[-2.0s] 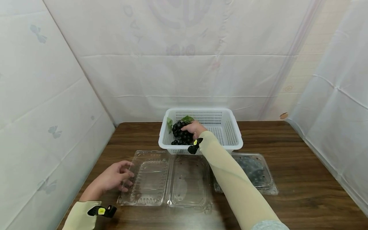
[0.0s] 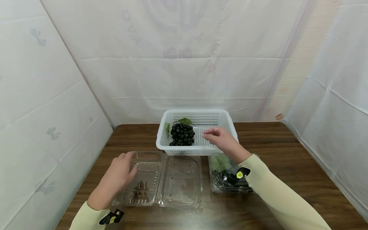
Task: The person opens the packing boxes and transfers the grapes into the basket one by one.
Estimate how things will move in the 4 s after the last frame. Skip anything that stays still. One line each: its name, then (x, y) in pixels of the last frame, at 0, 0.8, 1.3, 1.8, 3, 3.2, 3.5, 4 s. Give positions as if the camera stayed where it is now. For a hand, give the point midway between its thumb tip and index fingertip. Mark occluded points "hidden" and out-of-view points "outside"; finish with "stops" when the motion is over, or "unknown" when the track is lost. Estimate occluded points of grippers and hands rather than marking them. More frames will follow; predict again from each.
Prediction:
left hand: (131, 161) (173, 171) (189, 175) (200, 177) (208, 180) stops
right hand: (199, 135) (214, 157) (216, 169) (216, 178) (215, 181) (215, 181) (214, 179) (216, 183)

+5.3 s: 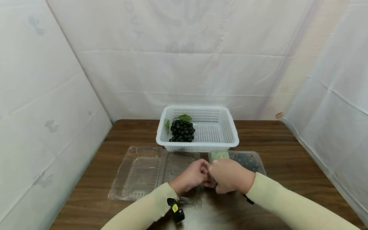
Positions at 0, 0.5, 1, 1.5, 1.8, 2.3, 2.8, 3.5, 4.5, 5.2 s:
clear plastic clamshell box: (238, 170) (238, 170) (237, 170) (237, 170) (237, 170) (237, 170) (238, 170) (245, 170) (259, 166) (265, 166)
bunch of dark grapes with leaves: (241, 168) (241, 168) (241, 168) (241, 168) (241, 168) (241, 168) (241, 168) (242, 177) (257, 183) (261, 183)
left hand: (208, 174) (207, 175) (208, 175) (208, 176) (208, 176) (208, 175) (209, 176) (213, 182) (227, 186) (227, 179)
right hand: (216, 183) (213, 177) (224, 177) (244, 178) (251, 180) (252, 180) (254, 178) (260, 151) (277, 133) (288, 133)

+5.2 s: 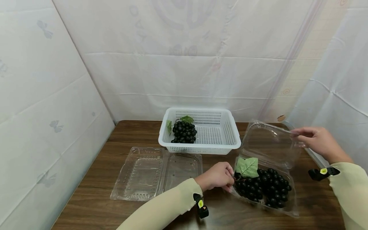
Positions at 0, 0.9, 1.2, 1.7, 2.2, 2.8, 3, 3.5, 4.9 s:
clear plastic clamshell box: (267, 168) (259, 173) (257, 176) (256, 177) (255, 177) (254, 177) (253, 178) (248, 180) (246, 180)
bunch of dark grapes with leaves: (262, 185) (248, 183) (246, 183) (245, 183) (244, 183) (243, 183) (241, 183) (233, 183) (228, 182)
left hand: (229, 180) (216, 165) (215, 163) (214, 162) (214, 177) (217, 182) (214, 180) (208, 174) (204, 173)
right hand: (290, 136) (289, 157) (287, 165) (285, 169) (266, 163) (251, 172) (249, 173) (244, 172) (226, 168)

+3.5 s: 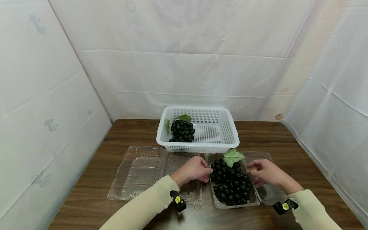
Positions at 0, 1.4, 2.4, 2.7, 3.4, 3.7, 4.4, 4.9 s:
bunch of dark grapes with leaves: (231, 181) (227, 180) (227, 180) (227, 180) (227, 178) (228, 177) (234, 161) (233, 144)
left hand: (207, 173) (203, 172) (203, 172) (203, 172) (201, 173) (202, 172) (198, 172) (198, 172)
right hand: (242, 171) (225, 167) (219, 175) (221, 173) (220, 166) (224, 163) (227, 147) (229, 128)

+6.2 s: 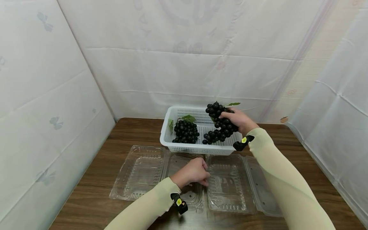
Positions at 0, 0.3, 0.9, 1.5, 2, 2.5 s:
bunch of dark grapes with leaves: (221, 124) (219, 126) (217, 128) (214, 131) stops
right hand: (219, 112) (216, 114) (213, 118) (212, 123) stops

